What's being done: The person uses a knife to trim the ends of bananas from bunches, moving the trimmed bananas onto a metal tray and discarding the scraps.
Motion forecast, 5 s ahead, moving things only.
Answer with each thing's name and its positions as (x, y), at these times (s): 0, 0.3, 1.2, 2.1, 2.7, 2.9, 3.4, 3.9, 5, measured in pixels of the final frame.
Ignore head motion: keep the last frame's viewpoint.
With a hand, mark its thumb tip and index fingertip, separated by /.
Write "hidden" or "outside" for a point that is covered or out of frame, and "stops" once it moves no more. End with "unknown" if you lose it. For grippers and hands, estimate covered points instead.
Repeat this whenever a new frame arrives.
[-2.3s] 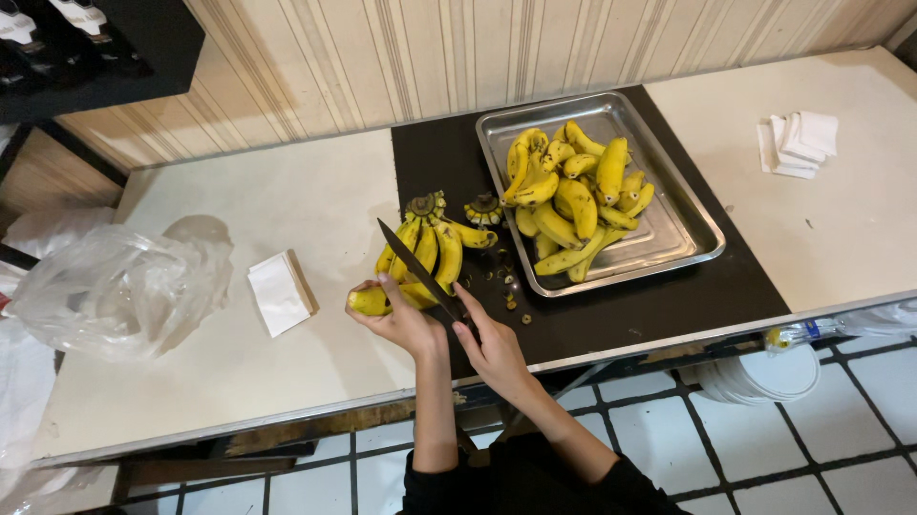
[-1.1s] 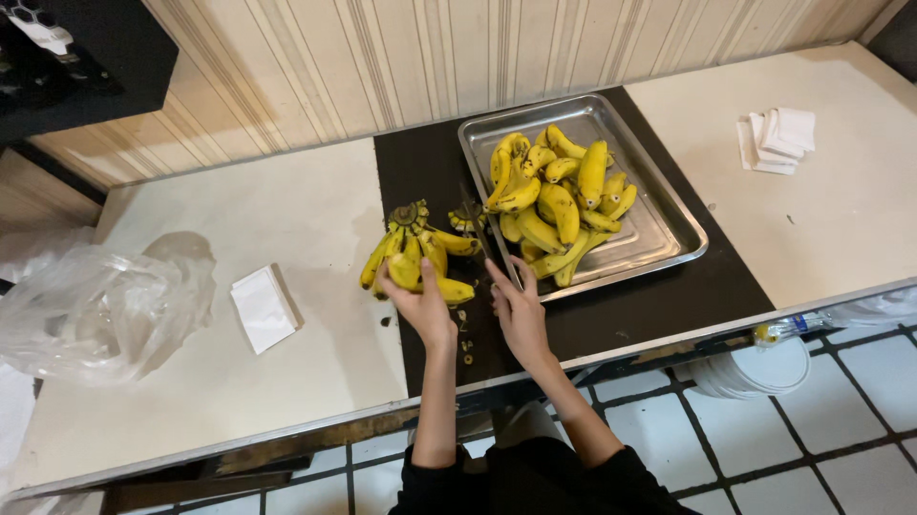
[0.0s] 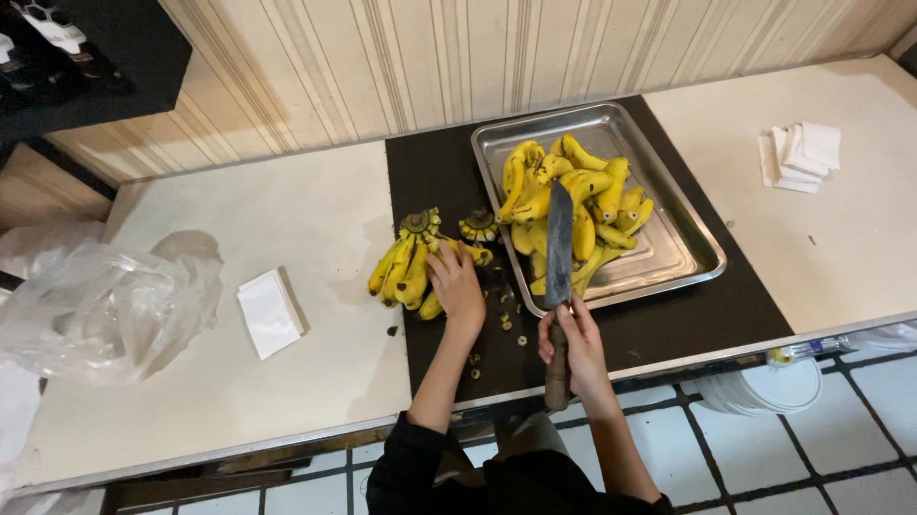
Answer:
large knife with wooden handle: (559, 279) (562, 286) (483, 286) (494, 277) (489, 275) (481, 275) (464, 271) (499, 280) (476, 292)
yellow banana: hidden (452, 275) (444, 299) (459, 300) (448, 307) (430, 299) (555, 252) (612, 268) (605, 279)
left hand: (462, 273)/(459, 249) (471, 304)/(472, 242) (415, 314)/(423, 299) (430, 315)/(436, 302) (417, 318)/(427, 301) (396, 319)/(404, 300) (580, 290)/(521, 230) (614, 287)/(613, 267) (427, 308)/(398, 305)
right hand: (564, 316)/(556, 297) (562, 324)/(558, 299) (493, 324)/(489, 291) (502, 321)/(499, 298) (492, 322)/(498, 307) (486, 316)/(492, 301) (484, 323)/(471, 319) (507, 295)/(503, 264) (493, 326)/(488, 296)

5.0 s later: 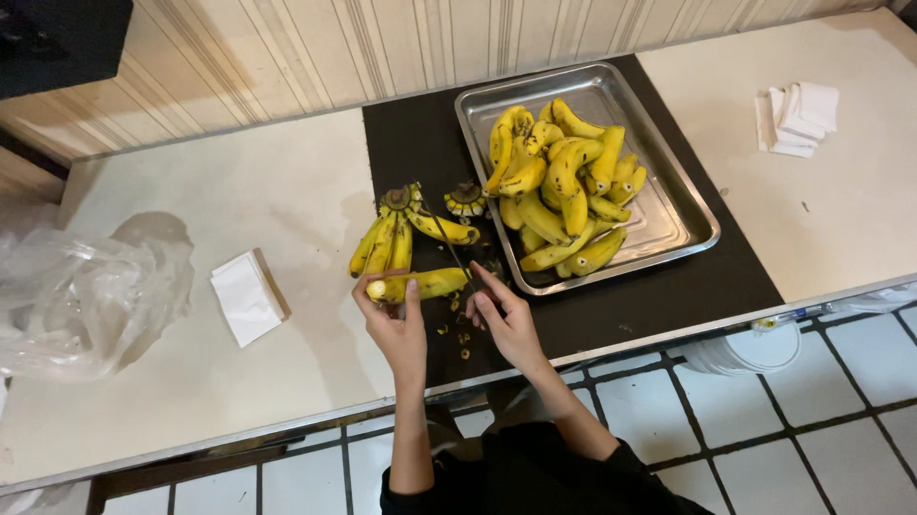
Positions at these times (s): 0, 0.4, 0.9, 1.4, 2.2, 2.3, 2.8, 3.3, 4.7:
large knife with wooden handle: (461, 267) (460, 266) (453, 264) (439, 244) (488, 270) (480, 258) (428, 268) (401, 281) (507, 246)
banana bunch with crown stem: (396, 233) (396, 233) (396, 233) (396, 233) (396, 233) (396, 233) (390, 253) (383, 266) (383, 230)
curved yellow banana: (420, 285) (420, 283) (419, 295) (531, 271) (648, 230) stops
yellow banana with dark marks: hidden hidden hidden hidden hidden hidden hidden (423, 249) (456, 249)
left hand: (410, 288)/(379, 285) (411, 289)/(382, 283) (409, 296)/(382, 291) (524, 278)/(496, 253) (470, 182)/(455, 162) (446, 190)/(413, 162) (389, 207)/(380, 214) (369, 225)/(357, 237) (446, 228)/(426, 191)
right hand: (480, 303)/(474, 272) (481, 305)/(477, 276) (473, 298)/(474, 290) (460, 311)/(453, 303) (480, 289)/(498, 252) (475, 286)/(488, 254) (435, 284)/(434, 267) (405, 304)/(404, 267) (508, 271)/(520, 232)

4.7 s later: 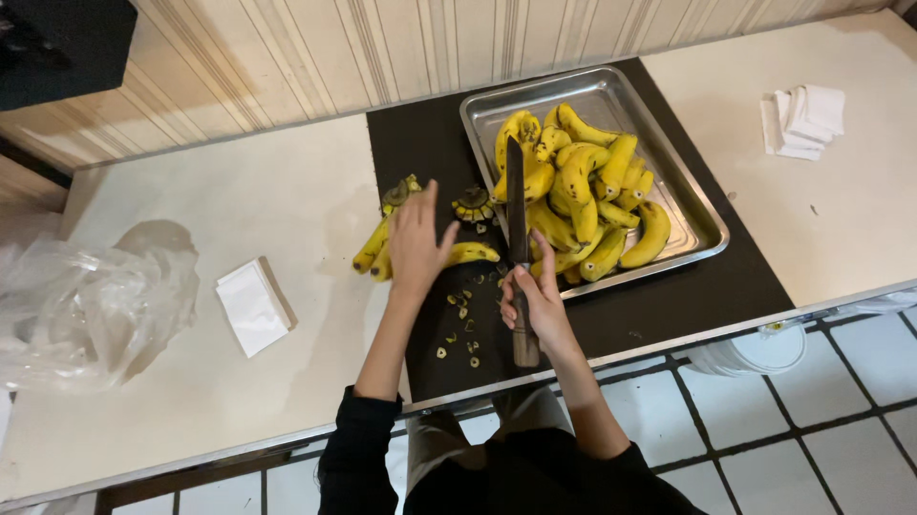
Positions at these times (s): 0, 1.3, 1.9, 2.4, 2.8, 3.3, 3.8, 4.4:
large knife with wooden handle: (519, 250) (449, 274) (457, 262) (471, 250) (467, 271) (500, 332) (489, 277) (449, 282)
banana bunch with crown stem: (385, 233) (385, 233) (385, 233) (385, 233) (385, 233) (385, 233) (397, 238) (426, 260)
yellow banana with dark marks: (466, 253) (419, 291) (424, 295) (427, 287) (702, 246) (652, 251) stops
left hand: (455, 232)/(435, 195) (427, 293)/(391, 287) (433, 299)/(403, 297) (436, 292)/(393, 282) (682, 255)/(706, 219) (589, 211)/(575, 192) (406, 208)/(388, 192) (421, 262)/(414, 245)
right hand: (520, 276)/(531, 236) (471, 322)/(475, 281) (471, 305)/(474, 282) (480, 299)/(478, 272) (473, 305)/(483, 263) (493, 296)/(512, 261) (487, 304)/(501, 267) (454, 308)/(451, 281)

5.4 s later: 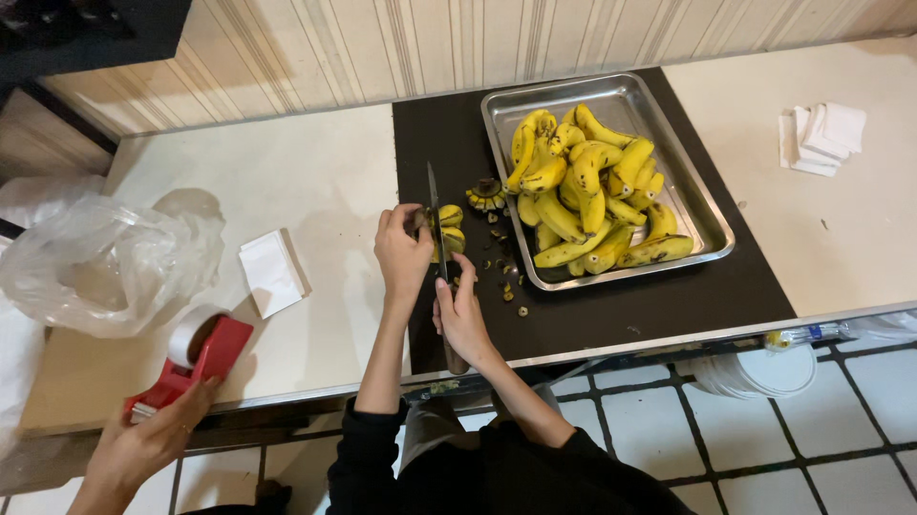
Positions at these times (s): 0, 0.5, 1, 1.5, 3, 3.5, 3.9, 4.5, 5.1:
large knife with wooden handle: (441, 265) (440, 256) (435, 236) (439, 237) (466, 235) (451, 269) (445, 271) (540, 250) (583, 257)
banana bunch with crown stem: (438, 230) (438, 227) (437, 221) (439, 218) (448, 229) (426, 234) (425, 226) (451, 271) (450, 300)
left hand: (422, 235)/(420, 219) (419, 223)/(417, 209) (414, 218)/(410, 205) (417, 215)/(413, 201) (425, 228)/(421, 213) (425, 232)/(424, 217) (430, 226)/(431, 210) (458, 283)/(461, 259) (494, 255)/(484, 230)
right hand: (443, 290)/(452, 267) (440, 278)/(449, 258) (436, 254)/(443, 243) (440, 256)/(446, 259) (467, 246)/(468, 253) (452, 276)/(453, 287) (446, 276)/(440, 285) (542, 271)/(535, 271) (587, 284)/(573, 267)

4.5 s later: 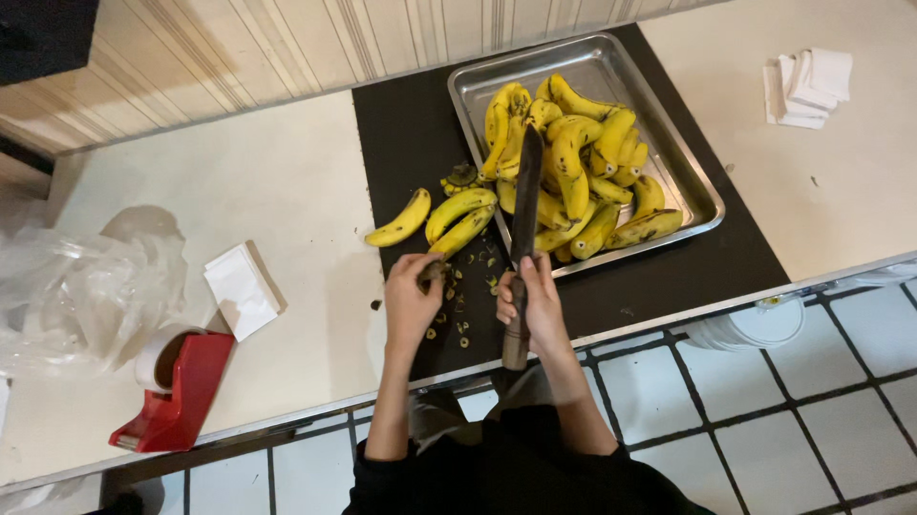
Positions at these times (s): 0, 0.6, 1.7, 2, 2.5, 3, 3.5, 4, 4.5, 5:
large knife with wooden handle: (523, 243) (569, 248) (436, 285) (446, 268) (458, 250) (480, 249) (507, 268) (500, 254) (495, 257) (455, 269)
banana bunch with crown stem: (431, 273) (434, 302) stops
yellow banana with brown spots: (463, 232) (473, 223) (397, 303) (405, 297) (397, 291) (666, 230) (701, 359) (701, 359) hidden hidden
greenish yellow banana: (456, 207) (456, 207) (456, 207) (456, 207) (456, 207) (456, 207) (456, 207) (463, 199) (418, 208) (409, 258)
left hand: (440, 286)/(441, 259) (476, 247)/(463, 222) (402, 300)/(380, 309) (408, 298)/(387, 308) (400, 290)/(377, 300) (663, 209)/(683, 206) (474, 168)/(472, 157) (464, 215)/(460, 194) (437, 214)/(411, 197) (420, 258)/(391, 262)
right hand: (527, 266)/(519, 267) (575, 277)/(559, 259) (450, 324)/(458, 280) (458, 311)/(461, 280) (470, 292)/(464, 267) (461, 295)/(465, 286) (486, 286)/(480, 277) (493, 286)/(482, 276) (512, 270)/(498, 243) (463, 293)/(460, 258)

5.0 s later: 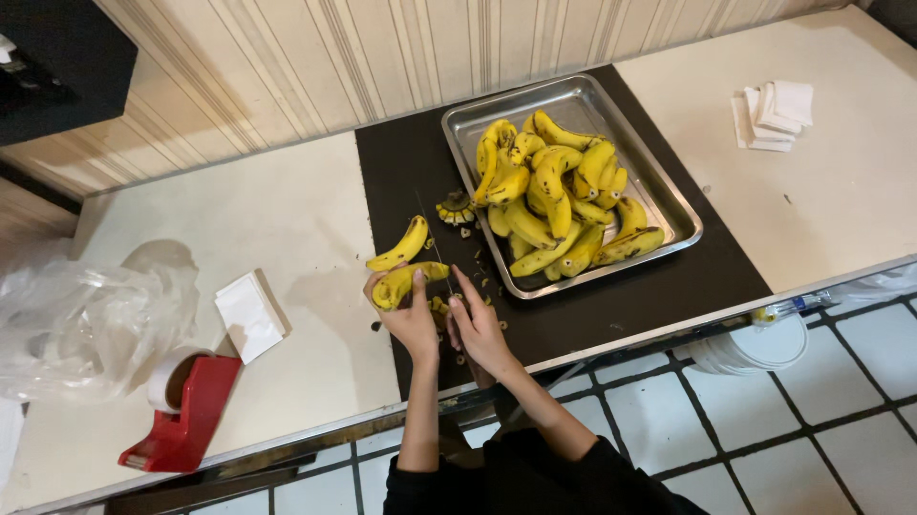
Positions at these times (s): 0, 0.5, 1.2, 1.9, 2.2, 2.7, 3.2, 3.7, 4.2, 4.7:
large knife with wooden handle: (449, 286) (439, 280) (454, 283) (470, 312) (476, 280) (463, 272) (453, 276) (446, 283) (441, 285) (448, 275)
greenish yellow banana: (405, 278) (401, 285) (376, 258) (523, 133) hidden hidden hidden hidden hidden hidden
bright yellow banana: (401, 248) (401, 248) (401, 248) (401, 248) (404, 241) (395, 246) (385, 272) (379, 272) (379, 275) (389, 281)
left hand: (415, 276)/(388, 280) (412, 284)/(385, 290) (397, 255)/(354, 257) (528, 120)/(521, 115) (426, 245)/(410, 234) (384, 250)/(392, 234) (398, 270)/(383, 250) (400, 270)/(383, 251) (396, 276)/(380, 253) (402, 284)/(388, 253)
right hand: (456, 309)/(453, 276) (443, 305)/(449, 278) (447, 291)/(448, 279) (463, 298)/(465, 275) (476, 290)/(480, 270) (470, 289)/(463, 265) (467, 298)/(448, 276) (461, 305)/(445, 278) (456, 311)/(442, 281) (459, 299)/(452, 291)

